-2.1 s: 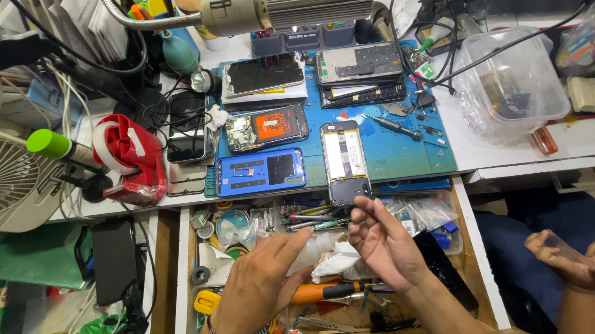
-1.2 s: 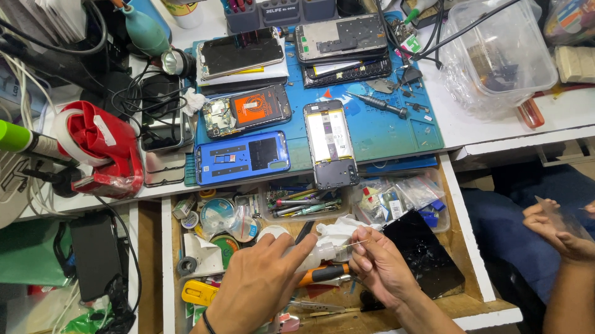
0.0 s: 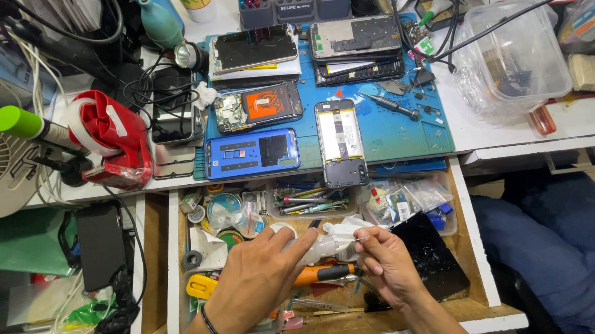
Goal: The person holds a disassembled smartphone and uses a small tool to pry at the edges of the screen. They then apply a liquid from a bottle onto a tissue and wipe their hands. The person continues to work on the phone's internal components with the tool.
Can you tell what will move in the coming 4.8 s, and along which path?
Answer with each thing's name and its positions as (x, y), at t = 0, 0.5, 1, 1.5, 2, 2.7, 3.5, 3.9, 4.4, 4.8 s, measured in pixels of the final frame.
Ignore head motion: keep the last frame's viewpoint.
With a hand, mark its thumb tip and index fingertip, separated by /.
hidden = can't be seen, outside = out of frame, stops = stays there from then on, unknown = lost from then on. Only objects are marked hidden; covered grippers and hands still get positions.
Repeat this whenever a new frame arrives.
translucent plastic squeeze bottle: (318, 250) (347, 218) (490, 115) (485, 120) stops
white tissue: (348, 230) (348, 230) (348, 230) (348, 230) (348, 230) (348, 230) (348, 230) (348, 230) (348, 230) (368, 230)
left hand: (300, 260)/(313, 232) (359, 238)/(351, 201) (485, 136)/(493, 100) (513, 143)/(499, 99) (309, 207)/(300, 184) (294, 198)/(285, 172) (302, 199)/(298, 172) (303, 199)/(300, 172) (329, 211)/(334, 189) (353, 233)/(341, 235)
right hand: (360, 233)/(356, 237) (352, 248)/(355, 249) (356, 248)/(373, 269) (351, 247)/(359, 258) (400, 124)/(402, 138) (441, 154)/(431, 164) (485, 164)/(425, 181) (426, 184)/(433, 189) (444, 166)/(441, 184) (448, 159)/(440, 182)

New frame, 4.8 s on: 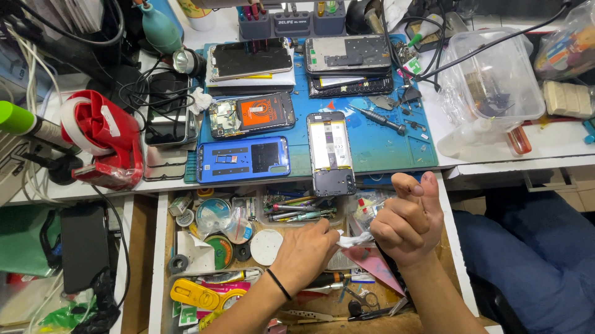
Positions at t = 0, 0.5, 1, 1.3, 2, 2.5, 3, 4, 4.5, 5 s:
white tissue: (351, 240) (325, 265) (325, 302) (320, 302) (316, 299) (316, 304) (315, 300) (314, 294) (312, 291) (312, 290)
left hand: (338, 243)/(327, 245) (338, 266)/(328, 255) (353, 270)/(352, 264) (341, 269)/(346, 259) (341, 259)/(341, 251) (336, 261)/(341, 257) (342, 260)/(340, 250) (340, 262)/(334, 246) (335, 257)/(332, 245) (332, 258)/(329, 243)
right hand: (427, 175)/(419, 195) (409, 212)/(389, 240) (379, 238)/(350, 303) (373, 240)/(341, 301) (378, 235)/(318, 262) (369, 244)/(328, 279) (381, 229)/(326, 262) (396, 234)/(339, 259) (391, 232)/(331, 255) (388, 229)/(335, 259)

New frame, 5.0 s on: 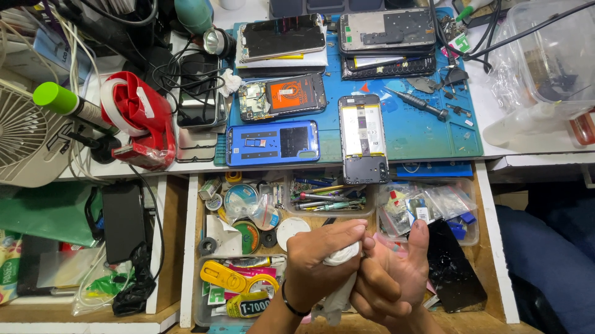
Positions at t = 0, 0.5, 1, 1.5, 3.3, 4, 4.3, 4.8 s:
white tissue: (342, 276) (341, 275) (343, 273) (341, 271) (355, 296) (332, 241) (367, 259) (376, 283)
left hand: (363, 245)/(362, 229) (354, 238)/(359, 227) (362, 243)/(362, 230) (354, 237)/(359, 224) (385, 280)/(390, 263) (326, 207)/(333, 202) (362, 262)/(391, 252) (367, 257)/(376, 262)

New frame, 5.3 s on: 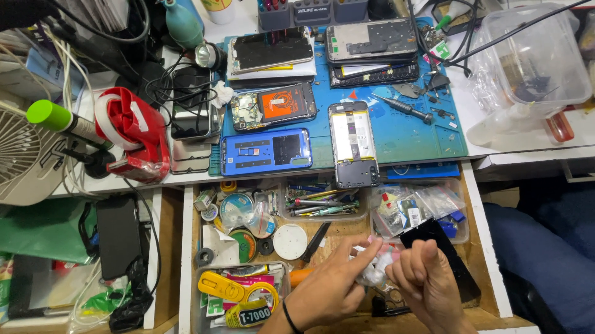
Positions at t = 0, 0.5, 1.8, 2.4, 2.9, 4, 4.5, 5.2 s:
white tissue: (376, 267) hidden (360, 291) stops
opened smartphone with silver battery: (353, 145) (353, 145) (360, 143) (367, 185) (359, 188) (359, 182) (360, 179) (365, 178)
small dark precision screwdriver: (405, 109) (405, 109) (405, 109) (405, 109) (405, 109) (302, 140) (341, 144) hidden
left hand: (359, 282)/(381, 238) (370, 253)/(378, 222) (351, 168)/(339, 171) (329, 193)/(332, 177) (370, 150)/(375, 111) (315, 155)/(279, 116) (345, 158)/(341, 136) (361, 154)/(370, 139)
right hand: (432, 245)/(422, 276) (375, 309)/(353, 251) (468, 161)/(416, 184) (451, 146)/(384, 143) (357, 185)/(347, 173) (360, 193)/(354, 202) (362, 193)/(360, 204) (364, 192)/(357, 199)

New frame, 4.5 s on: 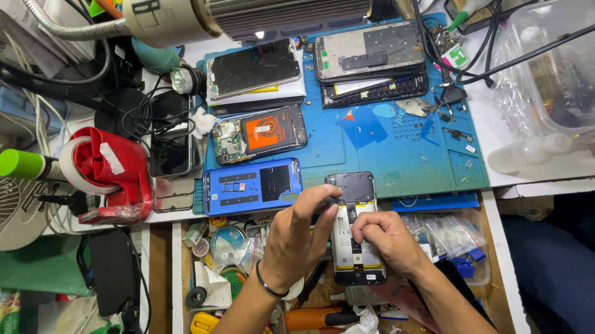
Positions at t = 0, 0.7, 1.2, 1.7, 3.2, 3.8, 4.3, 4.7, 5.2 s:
opened smartphone with silver battery: (355, 228) (359, 231) (359, 238) (361, 241) (360, 237) (362, 240) (358, 238) (356, 240) (353, 237)
small dark precision screwdriver: (325, 201) hidden hidden hidden hidden (324, 195) (333, 214) (346, 226) (259, 200)
left hand: (333, 212)/(325, 191) (352, 208)/(361, 194) (368, 209)/(360, 190) (355, 212)/(357, 170) (371, 215)/(352, 173) (333, 202)/(340, 167) (330, 216)/(334, 185) (354, 232)/(358, 222) (270, 199)/(271, 202)
right hand: (363, 230)/(359, 245) (363, 233)/(355, 241) (365, 235)/(349, 237) (365, 232)/(349, 232) (368, 220)/(349, 225) (367, 221)/(345, 225) (355, 215)/(353, 230) (352, 220)/(346, 233) (360, 216)/(349, 234)

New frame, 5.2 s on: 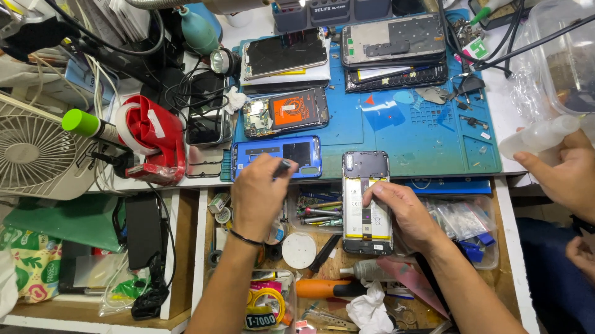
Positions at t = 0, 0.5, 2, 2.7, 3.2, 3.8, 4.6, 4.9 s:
small dark precision screwdriver: (282, 169) (301, 134) hidden hidden hidden hidden (337, 161) (349, 169)
left hand: (291, 169)/(293, 173) (303, 146)/(309, 116) (345, 181)/(356, 174) (372, 177)/(359, 142) (363, 187)/(358, 134) (358, 183)/(356, 126) (346, 169)/(346, 127) (356, 171)/(356, 131)
right hand: (374, 190)/(362, 206) (369, 196)/(362, 163) (370, 208)/(364, 163) (370, 210)/(365, 165) (371, 211)/(365, 165) (370, 212)/(365, 166) (377, 189)/(358, 174) (370, 188)/(366, 205)

